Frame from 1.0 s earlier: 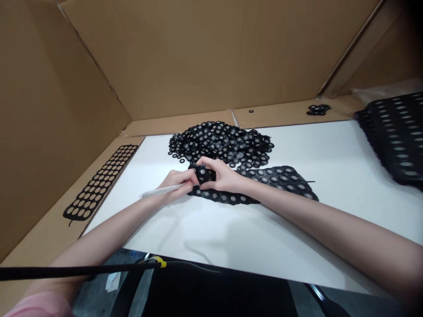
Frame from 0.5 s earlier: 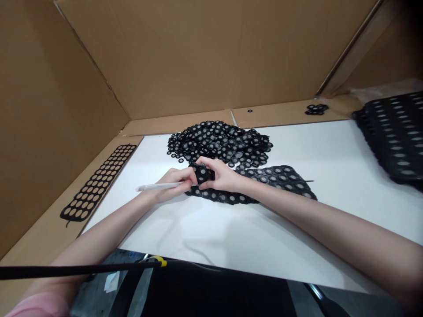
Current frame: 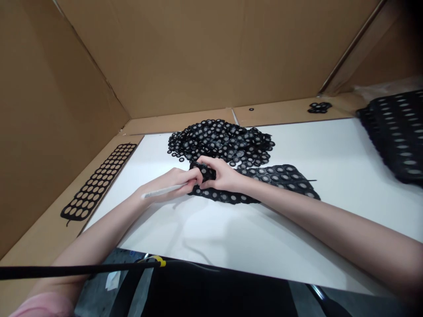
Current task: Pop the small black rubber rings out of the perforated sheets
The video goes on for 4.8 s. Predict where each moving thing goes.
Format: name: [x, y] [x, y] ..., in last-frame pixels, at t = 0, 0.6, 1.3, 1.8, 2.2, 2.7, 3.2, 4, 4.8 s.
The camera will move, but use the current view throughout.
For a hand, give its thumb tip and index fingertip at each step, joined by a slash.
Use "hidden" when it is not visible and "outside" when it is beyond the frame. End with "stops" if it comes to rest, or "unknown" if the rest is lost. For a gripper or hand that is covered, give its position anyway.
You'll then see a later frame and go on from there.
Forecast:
white pen-shaped tool: [167, 189] [167, 185] [163, 181] [165, 189] [166, 186] [168, 183] [169, 181] [169, 187] [162, 189]
left hand: [191, 182]/[197, 186] [198, 183]/[182, 191] [197, 180]/[194, 191] [198, 190]/[193, 189] [197, 190]/[189, 192] [196, 194]/[189, 198] [200, 193]/[195, 195] [198, 193]/[190, 195] [195, 192]/[185, 186]
right hand: [201, 187]/[199, 173] [199, 187]/[199, 173] [199, 192]/[194, 168] [203, 193]/[193, 167] [203, 193]/[192, 168] [203, 193]/[191, 168] [203, 192]/[193, 167] [203, 191]/[193, 166] [196, 182]/[197, 170]

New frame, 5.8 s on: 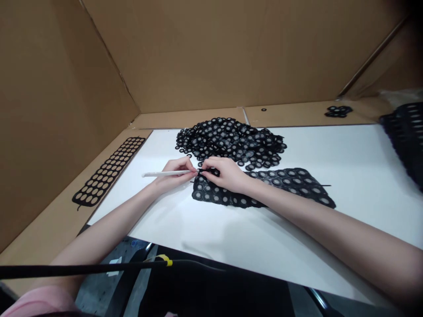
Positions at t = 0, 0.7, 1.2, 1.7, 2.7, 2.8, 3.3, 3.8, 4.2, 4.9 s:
white pen-shaped tool: [169, 173] [171, 175] [171, 171] [173, 170] [165, 180] [166, 182] [166, 180] [169, 175] [167, 174] [165, 174]
left hand: [197, 173]/[192, 174] [196, 174]/[191, 179] [198, 172]/[191, 174] [197, 174]/[191, 175] [194, 181]/[189, 185] [192, 181]/[188, 186] [195, 181]/[189, 184] [198, 183]/[191, 182] [198, 180]/[190, 180] [196, 180]/[189, 180]
right hand: [204, 173]/[204, 174] [205, 173]/[203, 176] [205, 171]/[208, 174] [204, 172]/[208, 174] [199, 181]/[204, 179] [199, 181]/[204, 179] [201, 180]/[209, 179] [201, 180]/[209, 180] [202, 177]/[209, 177] [199, 183]/[211, 179]

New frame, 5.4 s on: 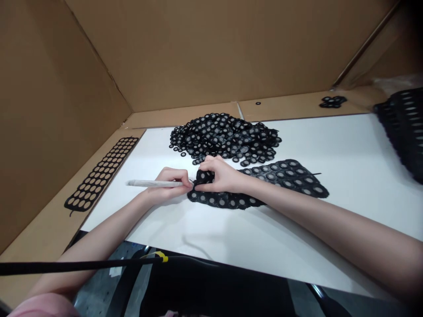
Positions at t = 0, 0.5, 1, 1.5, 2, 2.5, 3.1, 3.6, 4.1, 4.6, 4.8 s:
white pen-shaped tool: [157, 183] [158, 185] [159, 186] [157, 187] [160, 188] [163, 181] [159, 178] [160, 178] [161, 175] [158, 175] [155, 172]
left hand: [190, 187]/[183, 191] [190, 187]/[184, 193] [185, 193]/[181, 198] [190, 188]/[186, 194] [188, 189]/[185, 195] [189, 190]/[184, 194] [191, 176]/[189, 184] [195, 178]/[176, 189] [197, 176]/[177, 187] [195, 175]/[175, 189] [187, 169]/[175, 191]

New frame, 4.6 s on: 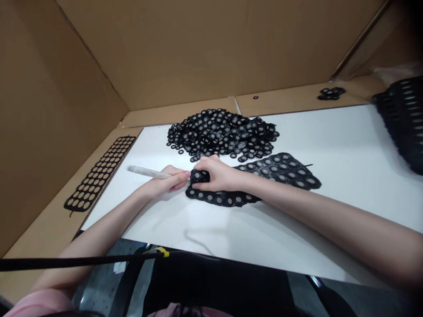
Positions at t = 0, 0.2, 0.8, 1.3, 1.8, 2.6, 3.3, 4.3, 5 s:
white pen-shaped tool: [155, 173] [152, 171] [153, 178] [156, 179] [154, 178] [158, 182] [144, 177] [157, 180] [155, 181]
left hand: [191, 172]/[173, 187] [184, 167]/[172, 189] [185, 171]/[183, 189] [191, 175]/[175, 189] [190, 176]/[175, 192] [193, 181]/[175, 194] [179, 171]/[169, 190] [194, 182]/[174, 196] [193, 183]/[171, 197]

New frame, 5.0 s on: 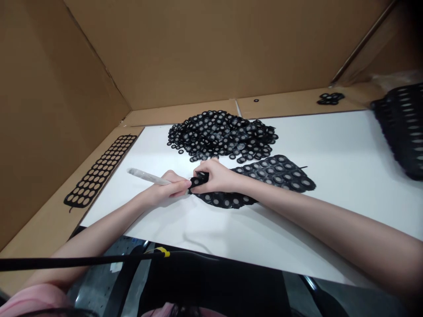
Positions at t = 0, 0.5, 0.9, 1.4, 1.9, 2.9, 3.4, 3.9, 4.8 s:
black perforated rubber sheet with rings: [252, 172] [253, 171] [254, 173] [251, 171] [293, 116] [234, 170] [232, 171] stops
white pen-shaped tool: [155, 179] [155, 175] [139, 158] [157, 150] stops
left hand: [192, 182]/[170, 195] [189, 182]/[169, 194] [157, 146]/[155, 145] [174, 160]/[183, 150] [253, 73]/[258, 66] [242, 134]/[245, 113] [239, 146]/[235, 136] [235, 146]/[233, 139] [234, 148]/[231, 147]
right hand: [192, 190]/[204, 184] [191, 190]/[205, 184] [185, 183]/[195, 176] [189, 165]/[192, 168] [287, 195]/[238, 216] [234, 145]/[236, 154] [241, 140]/[240, 148] [236, 139]/[233, 133] [237, 142]/[244, 148]

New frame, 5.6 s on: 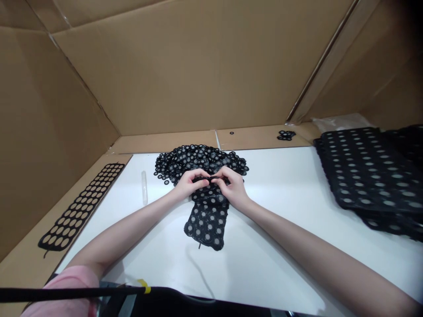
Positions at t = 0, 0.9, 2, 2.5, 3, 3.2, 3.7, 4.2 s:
right hand: [213, 177]/[217, 183] [214, 175]/[211, 172] [212, 178]/[213, 182] stops

